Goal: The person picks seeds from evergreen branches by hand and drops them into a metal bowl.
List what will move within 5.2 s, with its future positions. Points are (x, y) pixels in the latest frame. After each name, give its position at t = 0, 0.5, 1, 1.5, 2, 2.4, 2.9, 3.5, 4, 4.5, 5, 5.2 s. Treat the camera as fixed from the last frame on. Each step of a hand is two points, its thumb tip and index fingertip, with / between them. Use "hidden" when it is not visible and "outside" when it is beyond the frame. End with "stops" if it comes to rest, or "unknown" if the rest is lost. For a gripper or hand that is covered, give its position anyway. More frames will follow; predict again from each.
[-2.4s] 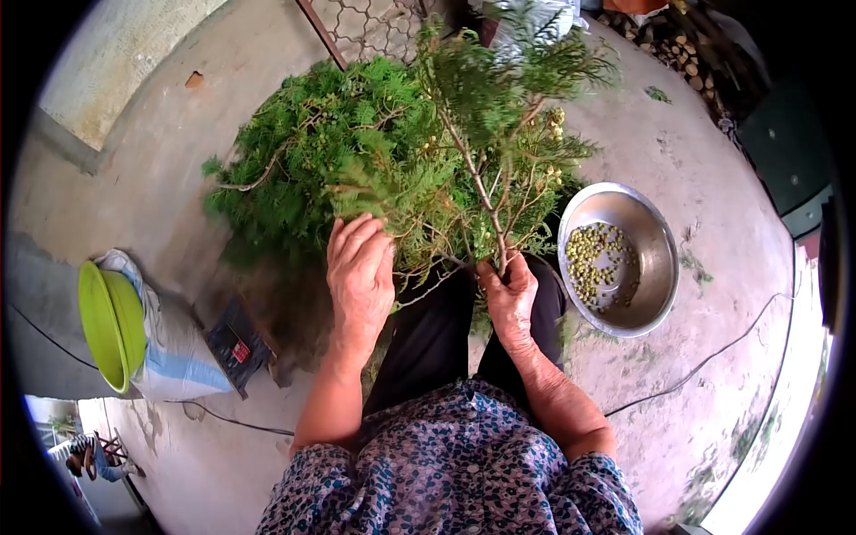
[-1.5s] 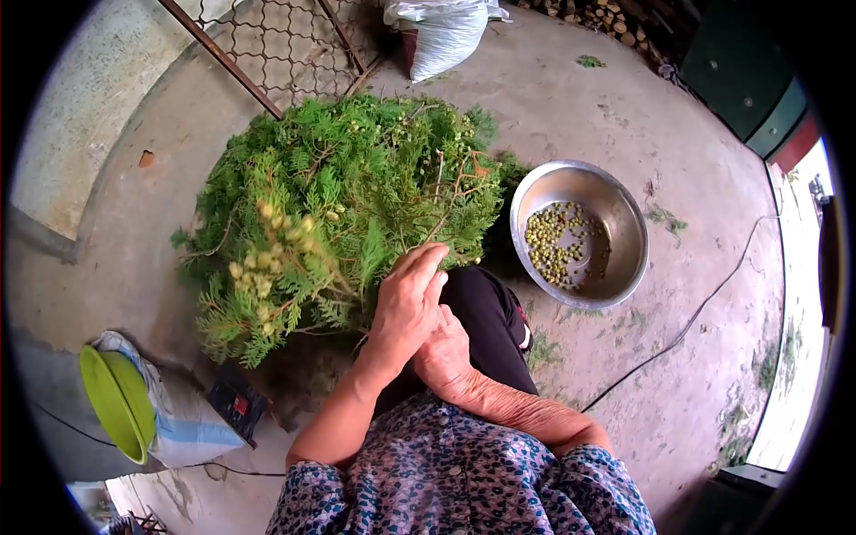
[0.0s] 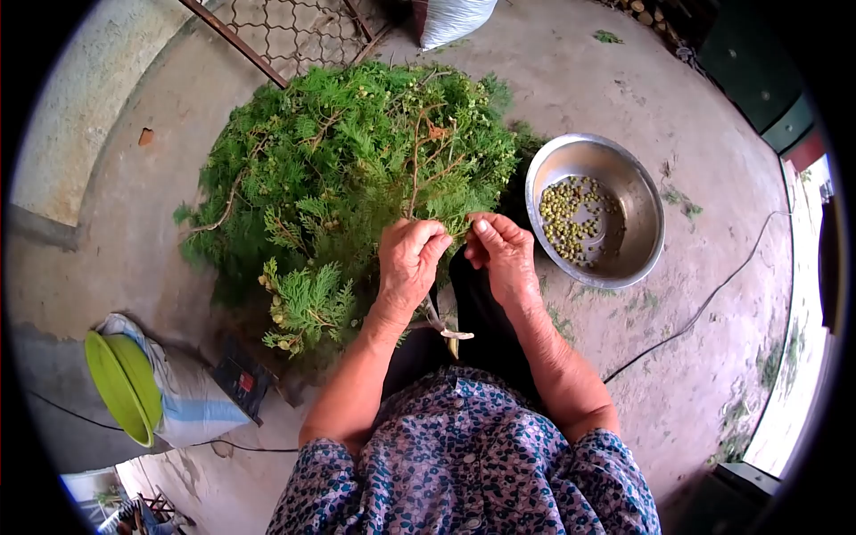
forked evergreen branch with seed cones: (388, 254) (394, 258) (385, 249) (390, 239) (385, 240) (390, 237) (390, 246) (385, 251) (384, 249) (387, 240) (398, 245) (398, 239)
left hand: (447, 237)/(442, 231) (475, 234)/(468, 233) (459, 230)/(454, 229) (325, 216)/(315, 202) (331, 214)/(325, 208) (335, 213)/(337, 207) (357, 217)/(354, 222) (354, 211)/(356, 224) (363, 216)/(362, 227) (355, 212)/(353, 230) (339, 192)/(348, 191) (358, 169)/(364, 172)
right hand: (478, 221)/(469, 220) (506, 207)/(498, 220) (482, 283)/(487, 277) (444, 346)/(432, 333) (447, 349)/(436, 333) (380, 249)/(370, 239) (372, 203)/(370, 205) (359, 220)/(362, 215) (371, 208)/(372, 198) (384, 210)/(376, 217) (603, 190)/(614, 174) (555, 223)/(557, 195)

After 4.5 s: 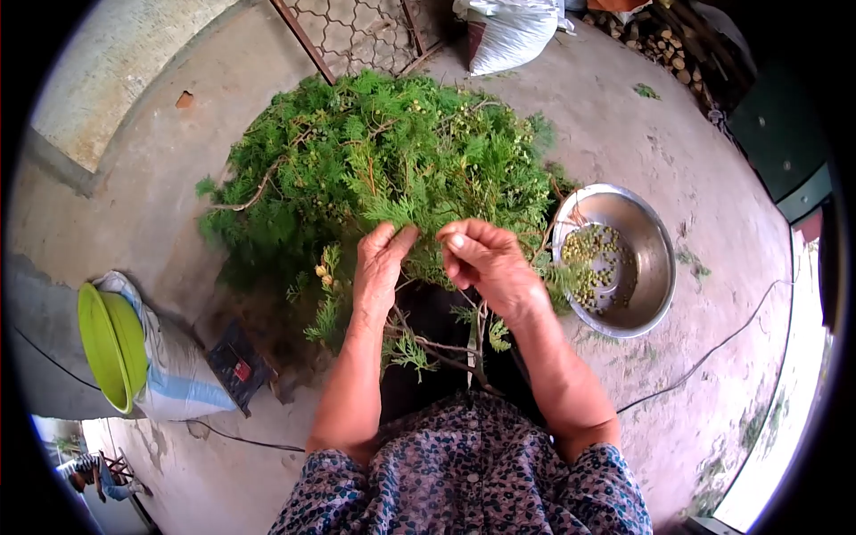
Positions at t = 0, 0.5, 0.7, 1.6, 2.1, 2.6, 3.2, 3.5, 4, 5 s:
forked evergreen branch with seed cones: (441, 261) (458, 269) (467, 263) (454, 277) (442, 267) (408, 233) (409, 238) (414, 253) (438, 255) (461, 260)
left hand: (414, 227)/(409, 244) (411, 205)/(417, 206) (443, 188)/(445, 192) (482, 227)/(479, 225) (484, 224)/(485, 209) (368, 252)/(367, 238) (422, 275)/(416, 265) (382, 232)/(385, 218) (438, 256)/(444, 243) (488, 293)/(491, 304)
right hand: (455, 233)/(443, 237) (633, 245)/(644, 231) (590, 270)/(595, 244) (493, 404)/(484, 370) (437, 340)/(435, 327) (464, 281)/(458, 266) (462, 299)/(455, 295) (444, 314)/(442, 303) (450, 312)/(448, 302) (515, 270)/(501, 268)

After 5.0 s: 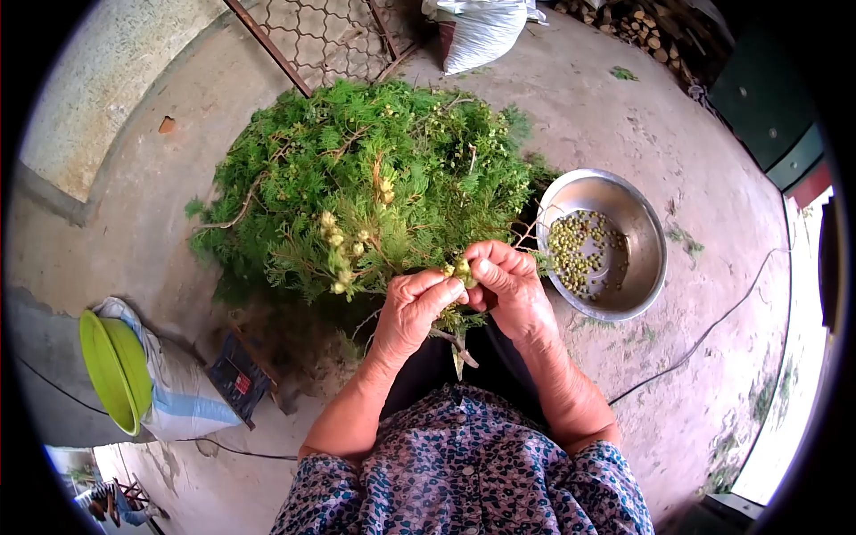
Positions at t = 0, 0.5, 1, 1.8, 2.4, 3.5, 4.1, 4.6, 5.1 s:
forked evergreen branch with seed cones: (425, 254) (428, 255) (435, 252) (447, 246) (411, 260) (404, 256) (398, 256) stops
left hand: (455, 284)/(461, 295) (468, 299)/(462, 311) (468, 294)/(467, 310) (475, 296)/(468, 304) (461, 326)/(468, 329) (396, 251)/(375, 225) (392, 248)/(389, 232) (393, 255)/(402, 250) (415, 248)/(421, 247)
right hand: (479, 258)/(466, 258) (475, 266)/(459, 278) (488, 253)/(476, 271) (586, 233)/(580, 233) (524, 256)/(516, 249) (454, 250)/(447, 243) (500, 181)/(496, 174) (399, 256)/(395, 229) (420, 239)/(422, 239)

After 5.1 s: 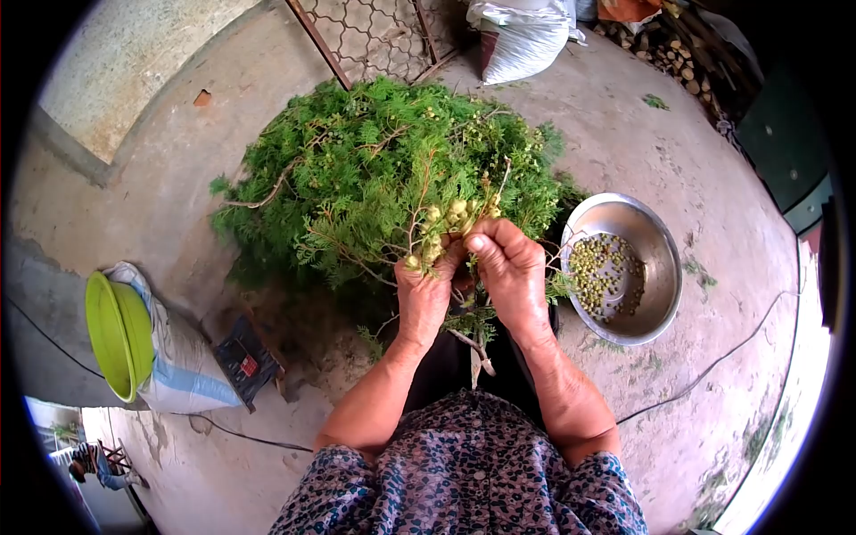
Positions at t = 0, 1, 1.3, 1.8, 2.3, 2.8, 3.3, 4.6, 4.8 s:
left hand: (459, 249)/(465, 249) (461, 245)/(457, 234) (478, 249)/(476, 231) (472, 256)/(468, 249) (474, 254)/(475, 251) (468, 262)/(464, 262) (480, 263)/(475, 268) (439, 246)/(449, 255) (439, 245)/(454, 255)
right hand: (469, 241)/(470, 241) (517, 228)/(501, 239) (487, 238)/(494, 215) (581, 197)/(574, 198) (512, 250)/(491, 229) (517, 248)/(500, 234) (510, 231)/(503, 234) (530, 232)/(524, 237) (495, 256)/(481, 243)

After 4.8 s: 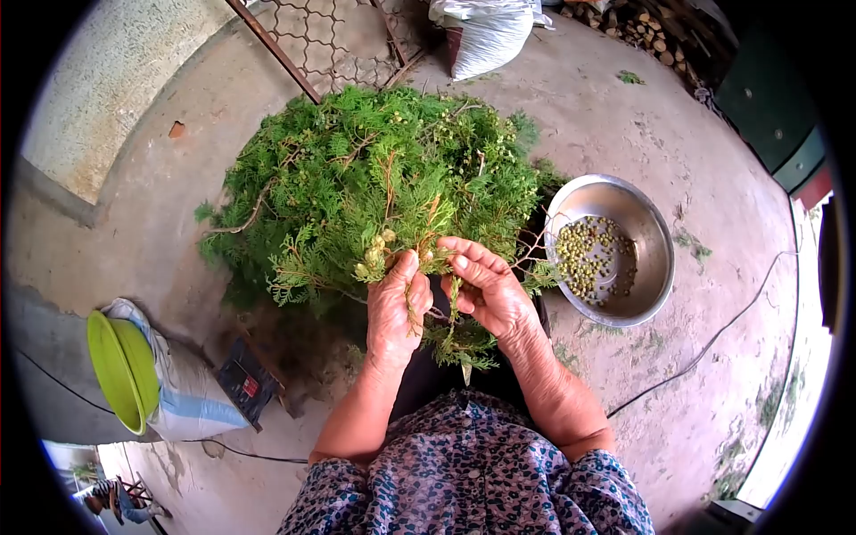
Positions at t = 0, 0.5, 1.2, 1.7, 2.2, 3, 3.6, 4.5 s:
left hand: (402, 252)/(419, 260) (414, 263)/(422, 267) (408, 269)/(403, 243) (444, 266)/(446, 246) (451, 278)/(454, 268) (482, 292)/(483, 284) (480, 268)/(468, 257) (482, 250)/(482, 242)
right hand: (460, 257)/(446, 245) (546, 227)/(535, 227) (653, 253)/(647, 249) (452, 252)/(451, 213) (494, 227)/(483, 218) (491, 238)/(487, 256) (474, 304)/(486, 269) (532, 274)/(520, 271)

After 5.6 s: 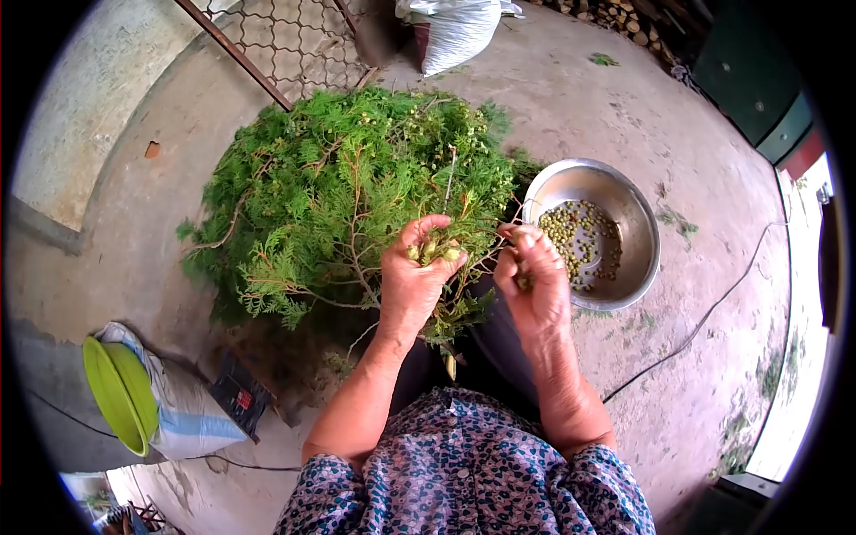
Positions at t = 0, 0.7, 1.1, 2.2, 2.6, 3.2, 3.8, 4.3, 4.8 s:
forked evergreen branch with seed cones: (395, 247) (391, 251) (393, 249) (368, 259) (370, 258) (377, 267) (432, 188) (556, 155) (600, 237)
left hand: (463, 253)/(449, 221) (470, 253)/(459, 217) (465, 238)/(456, 210) (486, 251)/(463, 202) (410, 237)/(411, 228) (303, 275)/(342, 274) (364, 332)/(307, 250) (402, 245)/(405, 236) (422, 247)/(420, 239)
right hand: (524, 236)/(519, 233) (472, 311)/(486, 300) (569, 255)/(563, 263) (489, 290)/(488, 279) (597, 229)/(597, 209) (439, 334)/(448, 322) (472, 280)/(466, 280) (553, 253)/(549, 259) (586, 302)/(577, 322)

